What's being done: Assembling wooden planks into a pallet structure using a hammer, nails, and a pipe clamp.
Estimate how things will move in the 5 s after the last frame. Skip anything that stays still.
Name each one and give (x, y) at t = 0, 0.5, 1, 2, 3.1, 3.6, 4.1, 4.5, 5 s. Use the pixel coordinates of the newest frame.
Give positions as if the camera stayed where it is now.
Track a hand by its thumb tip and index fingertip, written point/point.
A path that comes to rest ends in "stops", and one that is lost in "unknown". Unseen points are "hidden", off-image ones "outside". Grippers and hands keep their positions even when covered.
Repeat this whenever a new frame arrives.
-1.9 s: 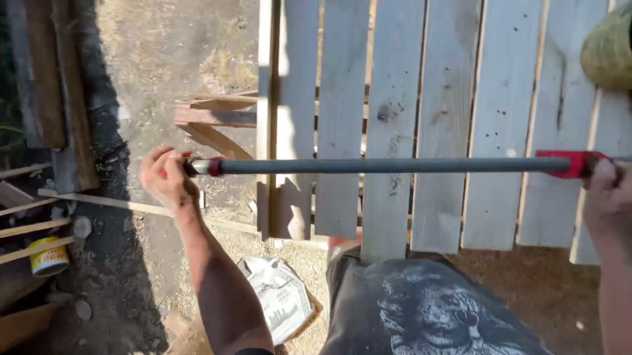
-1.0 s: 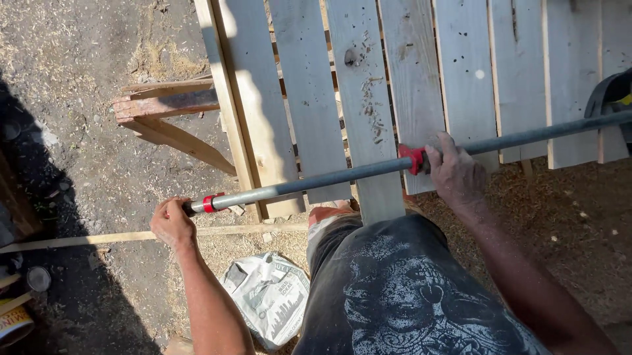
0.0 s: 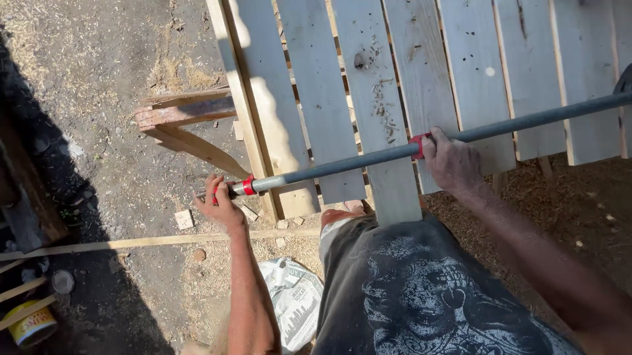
long steel pipe clamp with red jaws: (434, 144) (449, 147) (444, 139) (557, 135) (469, 143) (431, 126) (447, 122) (448, 121) (451, 110)
black and yellow claw hammer: (626, 82) (626, 82) outside outside outside stops
left hand: (222, 186)/(225, 178) (234, 185)/(240, 179) (254, 168)/(225, 163) outside (369, 207)/(347, 201) (203, 194)/(203, 193) (202, 144)/(206, 147) (202, 145)/(212, 147) (209, 198)/(203, 191)
right hand: (427, 139)/(436, 131) outside outside (631, 288)/(626, 293) (457, 169)/(471, 129) (427, 128)/(449, 124) (458, 108)/(469, 104) (453, 112)/(460, 110) (457, 94)/(471, 96)

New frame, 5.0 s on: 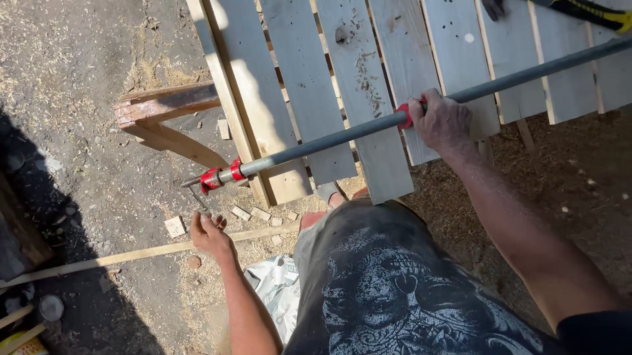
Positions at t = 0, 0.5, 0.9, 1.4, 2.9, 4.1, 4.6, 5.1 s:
long steel pipe clamp with red jaws: (413, 113) (427, 116) (425, 120) (423, 120) (428, 125) (425, 120) (426, 123) (406, 129)
left hand: (197, 218)/(191, 212) (181, 172)/(204, 178) (179, 148)/(191, 151) (212, 235)/(207, 230) (175, 176)/(204, 164) (173, 162)/(165, 148) (211, 205)/(202, 200) (275, 236)/(279, 232)
right hand: (416, 100)/(429, 100) (463, 124)/(451, 106) (462, 118)/(455, 109) (460, 111)/(454, 108) (464, 121)/(457, 116) (462, 111)/(459, 113) (464, 119)/(459, 115) (454, 129)/(449, 115)

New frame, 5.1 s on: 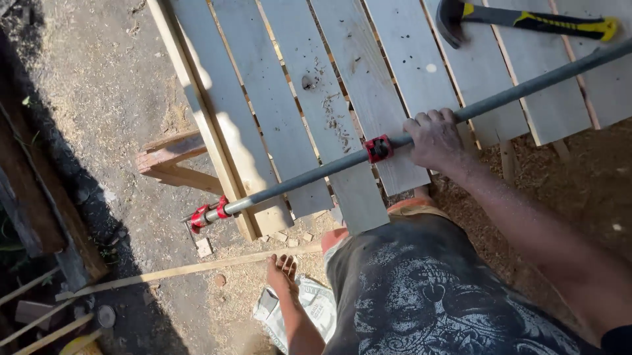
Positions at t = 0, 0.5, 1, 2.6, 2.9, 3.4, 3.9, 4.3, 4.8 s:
long steel pipe clamp with red jaws: (385, 146) (395, 143) (399, 146) (394, 144) stops
black and yellow claw hammer: (518, 20) (518, 20) (518, 20) (518, 20) (518, 20) (518, 20) (523, 10) (481, 101) (414, 179)
small metal nail: hidden hidden hidden hidden (460, 94) (402, 163) (360, 215) (357, 194) hidden
left hand: (267, 259)/(274, 254) (218, 256)/(205, 260) (196, 211)/(185, 223) unknown
right hand: (416, 147)/(409, 134) (416, 133)/(417, 130) (420, 128)/(419, 127) outside (458, 74)/(449, 71) (477, 77)/(482, 68) (547, 28)/(559, 14) (510, 127)/(493, 132) (438, 185)/(443, 174)

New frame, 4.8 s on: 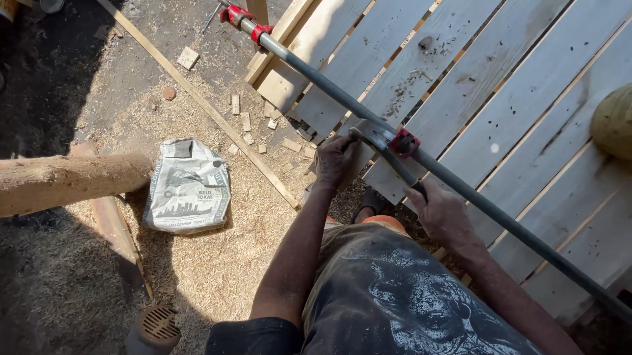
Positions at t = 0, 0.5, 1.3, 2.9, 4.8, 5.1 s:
long steel pipe clamp with red jaws: (412, 150) (412, 150) (412, 150) (420, 134) (430, 144) (420, 135)
black and yellow claw hammer: (402, 171) (400, 163) (384, 168) (594, 129) stops
left hand: (355, 142)/(355, 134) (323, 139)/(327, 157) (318, 134)/(323, 149) (211, 28)/(218, 44) unknown
right hand: (409, 192)/(419, 192) (397, 187)/(407, 187) (378, 198)/(391, 192) (413, 117)/(429, 119) (420, 121)/(431, 138) (419, 113)/(434, 127)

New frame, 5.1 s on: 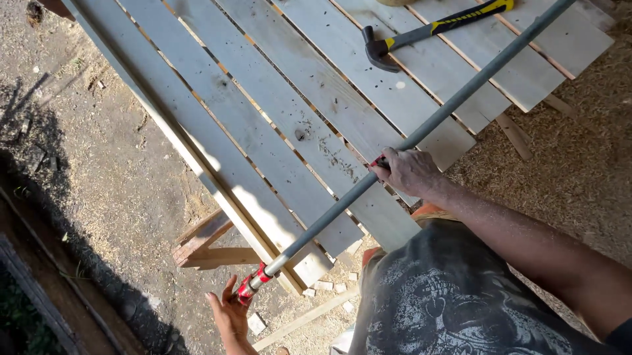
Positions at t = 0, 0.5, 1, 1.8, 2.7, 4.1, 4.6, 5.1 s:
long steel pipe clamp with red jaws: (387, 164) (397, 155) (375, 157) (396, 153) (400, 162) (397, 167) (391, 169) (394, 166)
left hand: (205, 295)/(234, 278) (222, 305)/(240, 299) (252, 293)/(261, 291) (235, 276)/(241, 275) (241, 275)/(258, 268) (209, 300)/(230, 297) (206, 332)/(217, 309) (232, 293)/(239, 282)
right hand: (376, 171)/(391, 160) (382, 163)/(396, 152) (367, 160)/(378, 146) (413, 133)/(424, 122) (412, 141)/(428, 131) (432, 133)/(444, 128) (427, 111)/(434, 110) (430, 102)/(444, 115)

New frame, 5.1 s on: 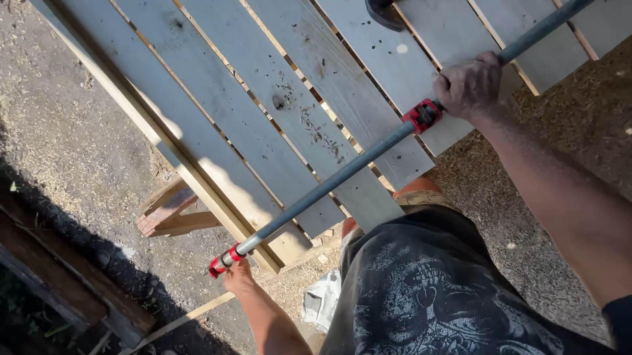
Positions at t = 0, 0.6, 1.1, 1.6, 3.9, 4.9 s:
long steel pipe clamp with red jaws: (390, 141) (391, 159) (389, 145) (396, 149) (398, 160) (410, 149)
left hand: (221, 274)/(227, 263) (236, 268)/(237, 259) (178, 258)/(193, 259) unknown
right hand: (438, 71)/(452, 87) (447, 87)/(450, 93) (438, 80)/(447, 90) (446, 85)/(452, 96) (452, 96)/(457, 105) (465, 87)/(473, 98)

